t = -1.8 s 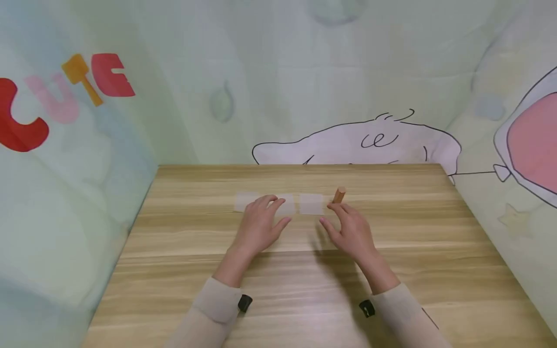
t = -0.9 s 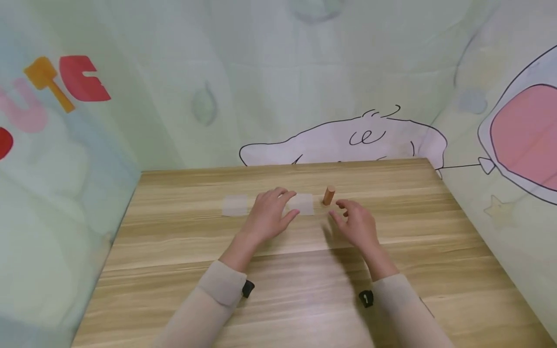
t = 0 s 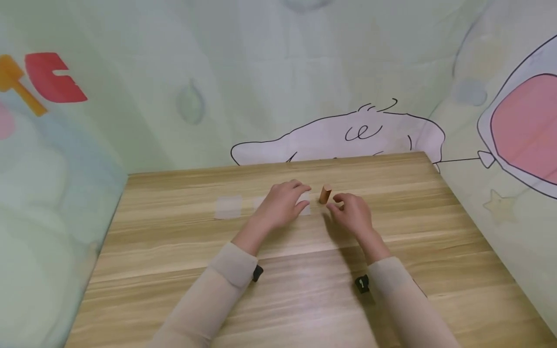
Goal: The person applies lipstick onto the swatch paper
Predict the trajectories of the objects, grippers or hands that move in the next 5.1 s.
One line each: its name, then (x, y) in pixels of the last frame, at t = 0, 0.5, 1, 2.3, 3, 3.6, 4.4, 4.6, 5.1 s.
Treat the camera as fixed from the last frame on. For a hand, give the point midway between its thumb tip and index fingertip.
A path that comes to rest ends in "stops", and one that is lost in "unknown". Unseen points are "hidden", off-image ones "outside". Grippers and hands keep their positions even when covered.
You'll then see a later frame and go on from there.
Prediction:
rose-gold lipstick tube: (323, 200) (323, 200) (323, 200) (321, 199) (318, 201) (308, 205) (300, 210) (295, 209) (288, 207)
rose-gold lipstick cap: (326, 191) (326, 191) (326, 190) (320, 191) (313, 194) (298, 200) (283, 209) (277, 210) (271, 209)
left hand: (300, 195) (307, 194) (312, 191) (312, 193) (304, 193) (287, 201) (274, 209) (271, 211) (267, 212)
right hand: (319, 201) (319, 200) (317, 197) (309, 198) (304, 202) (295, 207) (284, 213) (280, 213) (272, 211)

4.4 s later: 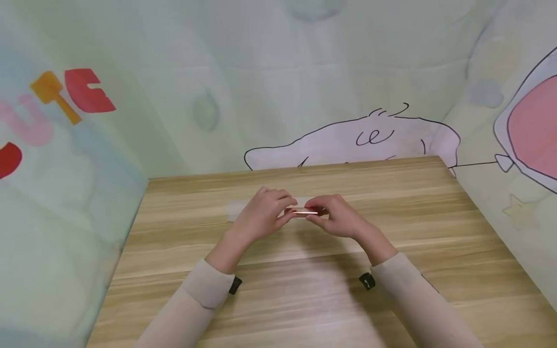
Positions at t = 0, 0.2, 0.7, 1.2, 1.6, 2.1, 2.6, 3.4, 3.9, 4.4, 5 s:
rose-gold lipstick tube: (311, 212) (306, 211) (299, 209) (297, 207) (299, 206) (300, 205) (301, 204) (303, 202) stops
rose-gold lipstick cap: (294, 211) (288, 211) (282, 211) (281, 209) (261, 208) (240, 212) (221, 216) (189, 221) (176, 227) (168, 237) (169, 247)
left hand: (285, 211) (283, 213) (278, 214) (276, 212) (259, 209) (240, 214) (221, 217) (191, 222) (179, 228) (170, 236) (170, 246)
right hand: (295, 215) (291, 215) (284, 213) (279, 210) (285, 209) (288, 209) (288, 208) (290, 206) stops

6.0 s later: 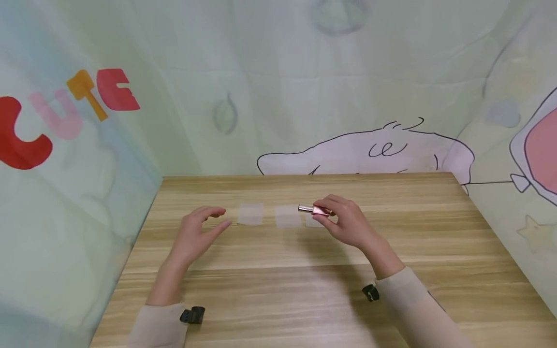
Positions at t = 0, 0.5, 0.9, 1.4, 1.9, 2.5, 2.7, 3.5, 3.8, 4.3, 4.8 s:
rose-gold lipstick tube: (315, 210) (312, 211) (306, 213) (302, 214) (298, 217) (298, 218) (298, 218) (296, 217) (295, 216) (294, 218) (292, 213)
left hand: (219, 216) (243, 217) (261, 216) (274, 214) (282, 216) (283, 220) (282, 221) (281, 220) (280, 220) stops
right hand: (302, 212) (298, 214) (294, 216) (290, 217) (286, 219) stops

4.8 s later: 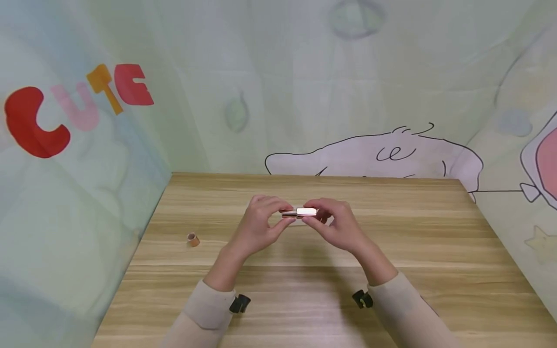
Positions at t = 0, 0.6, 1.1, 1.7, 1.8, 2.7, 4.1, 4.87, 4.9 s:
left hand: (284, 215) (283, 216) (282, 217) (282, 214) (283, 214) (281, 212) (245, 215) stops
right hand: (293, 215) (292, 216) (291, 215) (293, 213) (293, 213) (292, 206) (297, 204) stops

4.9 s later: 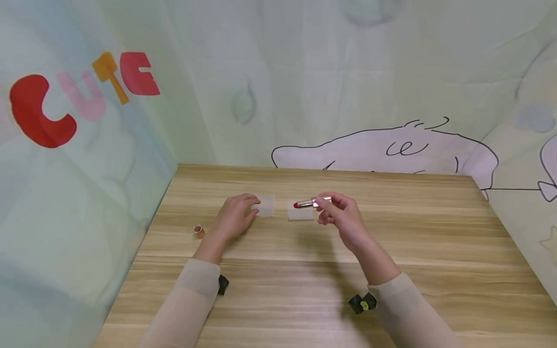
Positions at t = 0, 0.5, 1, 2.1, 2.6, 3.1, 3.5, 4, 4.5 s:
rose-gold lipstick tube: (312, 203) (311, 202) (311, 203) (297, 202) (285, 199) (280, 197) (280, 197) (276, 198) (276, 199)
right hand: (305, 199) (305, 199) (305, 200) (290, 199) (277, 197) (269, 197) (268, 197) (263, 200) (262, 200)

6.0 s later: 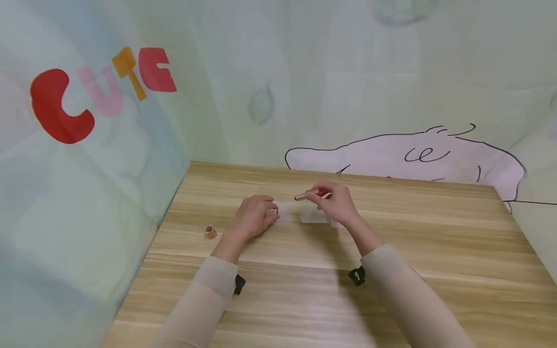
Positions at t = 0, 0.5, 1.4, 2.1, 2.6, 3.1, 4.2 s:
rose-gold lipstick tube: (310, 194) (324, 196) (333, 199) (325, 203) (323, 203) (323, 204) (345, 202)
left hand: (269, 212) (278, 214) (301, 226) (296, 228) stops
right hand: (296, 194) (311, 195) (320, 197) (311, 203) (309, 203) (309, 206) (332, 200)

